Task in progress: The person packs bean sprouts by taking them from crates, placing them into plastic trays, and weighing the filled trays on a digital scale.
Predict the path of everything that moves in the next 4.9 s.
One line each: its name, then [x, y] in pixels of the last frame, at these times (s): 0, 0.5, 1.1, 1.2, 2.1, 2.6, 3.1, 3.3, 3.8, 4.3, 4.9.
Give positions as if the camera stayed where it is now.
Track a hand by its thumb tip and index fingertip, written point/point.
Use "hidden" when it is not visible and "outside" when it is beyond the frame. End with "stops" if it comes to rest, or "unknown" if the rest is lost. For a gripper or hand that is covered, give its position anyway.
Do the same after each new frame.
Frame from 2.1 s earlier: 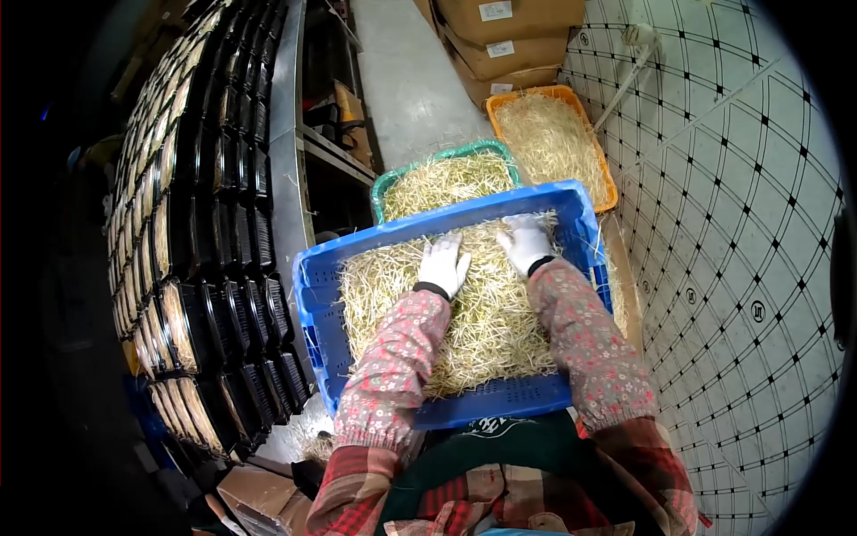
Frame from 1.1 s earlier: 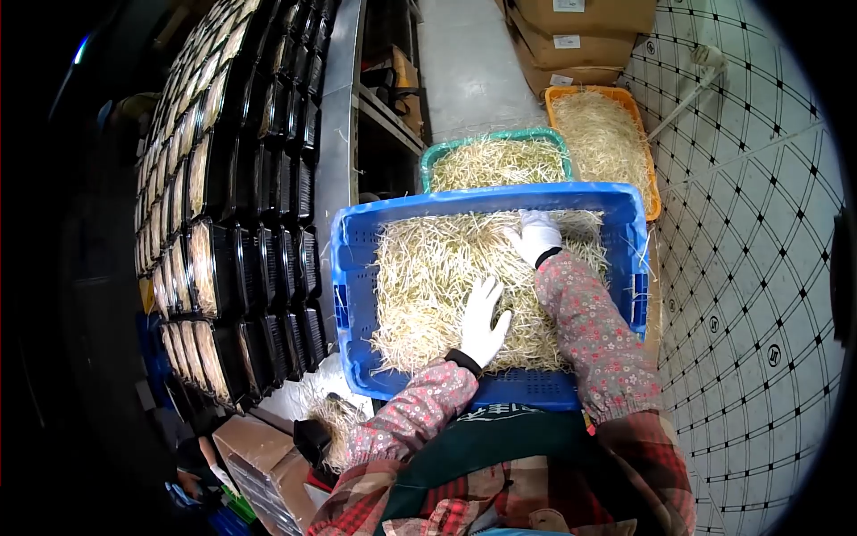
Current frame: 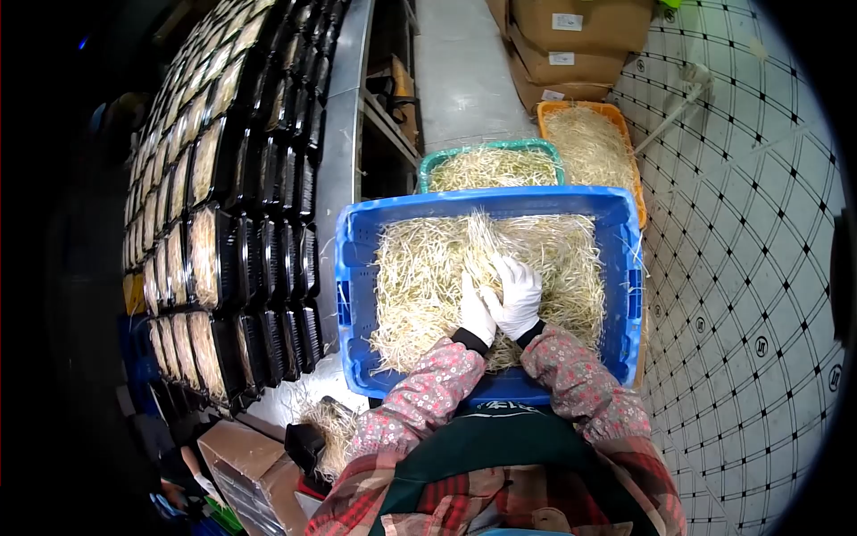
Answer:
bunch of bean sprouts: [482, 252] [438, 268] [438, 268] [433, 331] [436, 292] [438, 312] [446, 297] [445, 302] [430, 305] [432, 311] [436, 313]
left hand: [459, 273]/[477, 262] [377, 310]/[377, 297] [426, 358]/[424, 332] [418, 361]/[416, 337] [416, 304]/[409, 275] [425, 320]/[419, 288] [425, 319]/[417, 289] [424, 318]/[404, 279] [428, 355]/[419, 310] [419, 336]/[422, 270] [418, 340]/[412, 296]
right hand: [484, 292]/[495, 255] [504, 257]/[507, 228] [453, 366]/[436, 337] [461, 359]/[446, 337] [459, 297]/[451, 265] [453, 345]/[443, 287] [484, 313]/[479, 273] [477, 318]/[471, 273] [450, 312]/[443, 263] [451, 343]/[432, 279] [459, 316]/[448, 278]

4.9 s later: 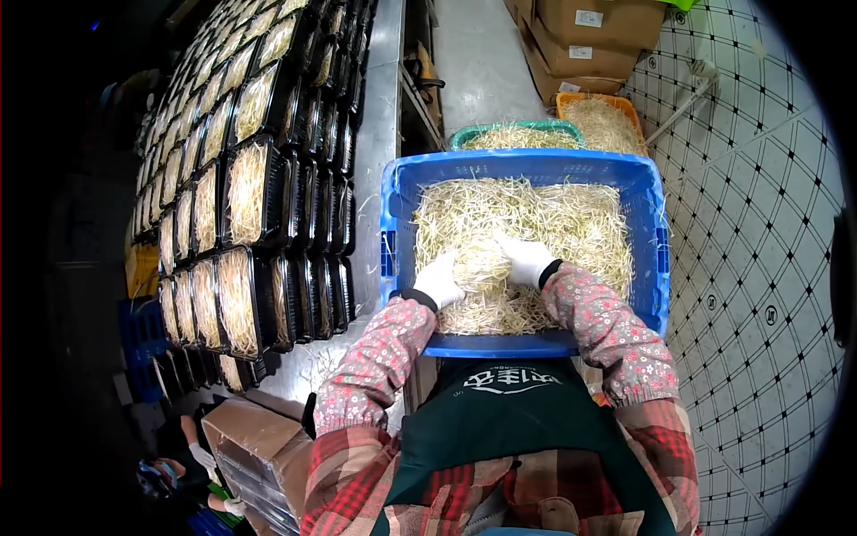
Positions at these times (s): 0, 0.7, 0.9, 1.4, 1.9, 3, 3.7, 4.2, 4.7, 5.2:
black plastic tray: [309, 413] [309, 413] [309, 413] [309, 413] [316, 426] [307, 462] [346, 510] stops
bunch of bean sprouts: [481, 267] [468, 270] [468, 270] [447, 282] [465, 282] [349, 430] [335, 516] stops
left hand: [463, 293]/[457, 250] [454, 306]/[442, 268] [451, 287]/[436, 278] [459, 302]/[464, 293] [291, 437]/[273, 445] [312, 490]/[285, 496] [342, 535]/outside [340, 526]/[326, 522] outside [346, 526]/[323, 524]
right hand: [502, 271]/[492, 233] [514, 257]/[522, 204] [478, 235]/[504, 194] [466, 297]/[461, 235] [480, 301]/[472, 237] [374, 435]/[339, 411] [354, 529]/[340, 528] [335, 506]/[329, 501] [297, 494]/[292, 485] [342, 517]/[306, 517]

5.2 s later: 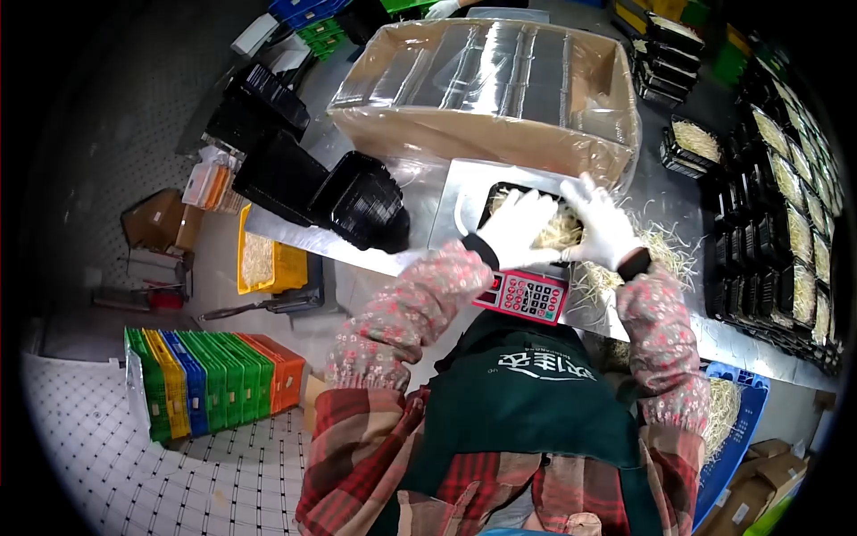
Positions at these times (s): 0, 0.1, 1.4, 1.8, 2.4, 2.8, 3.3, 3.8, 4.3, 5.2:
left hand: [549, 247]/[545, 200] [551, 251]/[549, 209] [519, 208]/[515, 179] [522, 218]/[526, 195] [521, 205]/[524, 181] [539, 216]/[540, 197] [539, 218]/[541, 186] [515, 223]/[538, 197] [542, 224]/[542, 195] [452, 155]/[461, 147]
right hand: [572, 251]/[574, 185] [571, 252]/[569, 195] [639, 223]/[644, 213] [560, 212]/[559, 204] [591, 210]/[601, 174] [546, 192]/[553, 179] [566, 245]/[560, 242] [586, 198]/[583, 182] [532, 212]/[547, 184] [617, 76]/[616, 68]

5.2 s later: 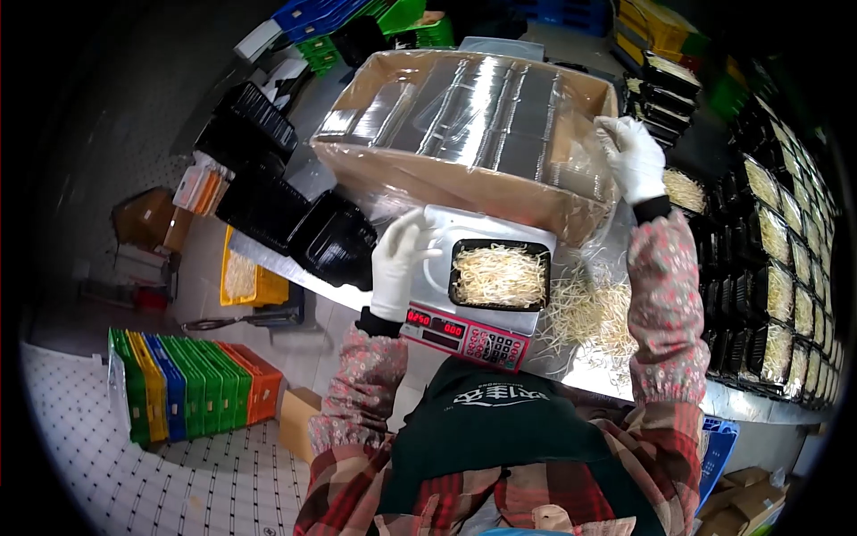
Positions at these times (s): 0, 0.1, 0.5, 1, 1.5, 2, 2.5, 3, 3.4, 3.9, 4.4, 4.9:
black plastic tray: [499, 275] [499, 275] [499, 275] [499, 273] [501, 273] [502, 271] [500, 269] [602, 272] [691, 178] stops
clear plastic lid: [581, 151] [542, 165] [513, 251] [499, 272] [501, 272] [501, 272] [501, 269] [603, 271] [693, 176] stops
bunch of bean sprouts: [499, 275] [499, 275] [499, 275] [499, 274] [501, 274] [501, 272] [493, 271] [602, 272] [692, 177] stops
left hand: [412, 224]/[425, 211] [400, 207]/[439, 193] [462, 278]/[469, 268] [460, 243]/[453, 230] [461, 251]/[461, 232] [458, 292]/[455, 286] [506, 310]/[510, 306] [494, 294]/[505, 307] [482, 282]/[479, 267] [593, 352]/[608, 321] [338, 250]/[331, 240] [332, 260]/[324, 254]
right hand: [596, 136]/[596, 127] [569, 155]/[561, 139] [550, 247]/[559, 195] [545, 252]/[553, 252] [543, 248]/[545, 250] [543, 297]/[549, 297] [472, 250]/[486, 228] [624, 245]/[631, 244] [698, 191]/[701, 200] [676, 260]/[669, 254] [676, 277]/[691, 267] [668, 178]/[692, 165]

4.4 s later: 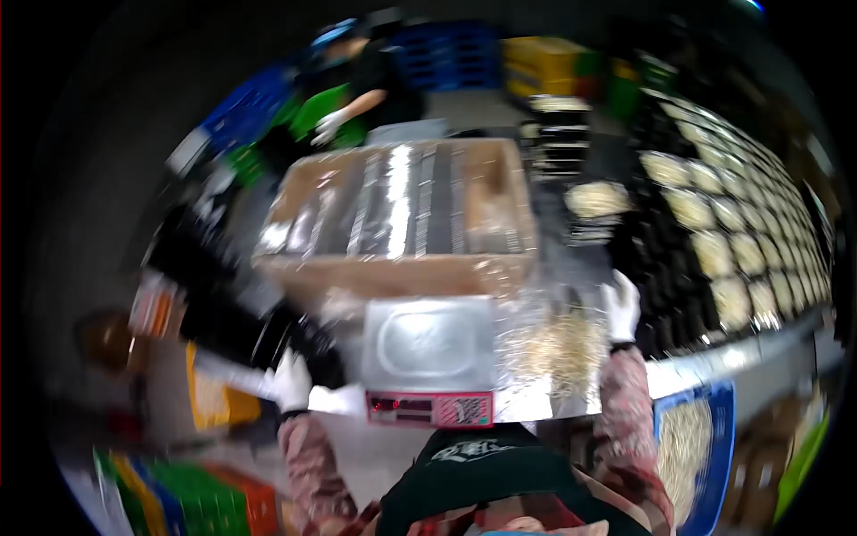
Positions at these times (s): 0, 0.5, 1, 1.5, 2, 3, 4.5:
black plastic tray: [305, 346] [296, 357] [308, 356] [585, 319] stops
bunch of bean sprouts: hidden hidden hidden hidden hidden [696, 502] [678, 463]
left hand: [298, 359]/[290, 351] [295, 369]/[287, 365] [281, 335]/[269, 331] [569, 344]/[578, 343] [673, 467]/[690, 448] [680, 494]/[694, 492] [651, 429]/[669, 429]
right hand: [609, 288]/[620, 273] [575, 206]/[595, 184] [575, 237]/[589, 204] [665, 485]/[682, 479] [694, 524]/[703, 526] [683, 507]/[691, 500] [668, 482]/[687, 471]

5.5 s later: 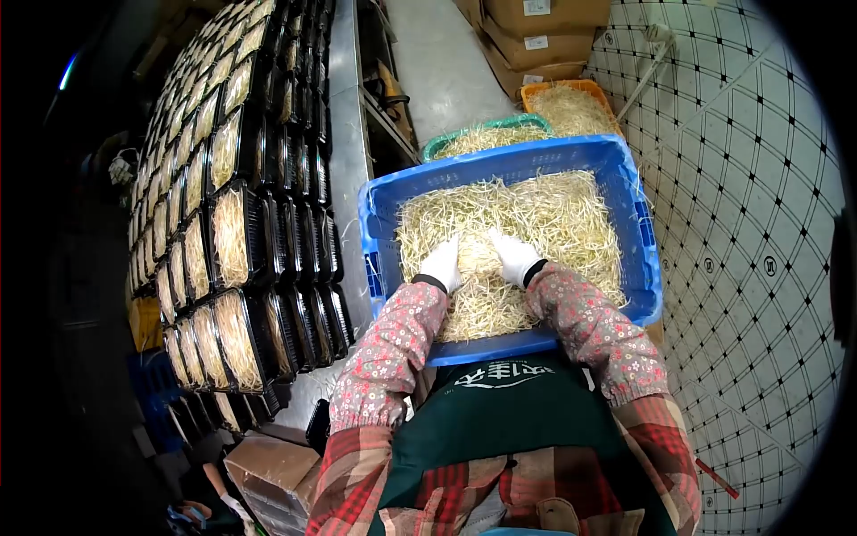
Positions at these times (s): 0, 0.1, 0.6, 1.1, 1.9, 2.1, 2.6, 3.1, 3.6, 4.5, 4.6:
bunch of bean sprouts: [477, 255] [477, 263] [450, 303] [439, 307] stops
bunch of bean sprouts: hidden hidden hidden [552, 194] [550, 191] [536, 193] [538, 202] [531, 212] [523, 217] [520, 203] [520, 201]
left hand: [465, 273]/[457, 234] [464, 276]/[453, 252] [436, 344]/[432, 309] [551, 253]/[545, 235] [547, 207]/[543, 198] [546, 210]/[543, 200] [548, 246]/[546, 242] [519, 227]/[544, 225] [514, 246]/[536, 244] [468, 278]/[483, 273] [469, 278]/[483, 273]
right hand: [497, 270]/[491, 231] [500, 264]/[494, 246] [483, 284]/[471, 249] [556, 191]/[564, 184] [557, 199]/[562, 195] [549, 178]/[553, 181] [544, 188]/[554, 197] [549, 227]/[561, 217] [549, 233]/[556, 208] [527, 225]/[519, 212] [532, 217]/[525, 204]

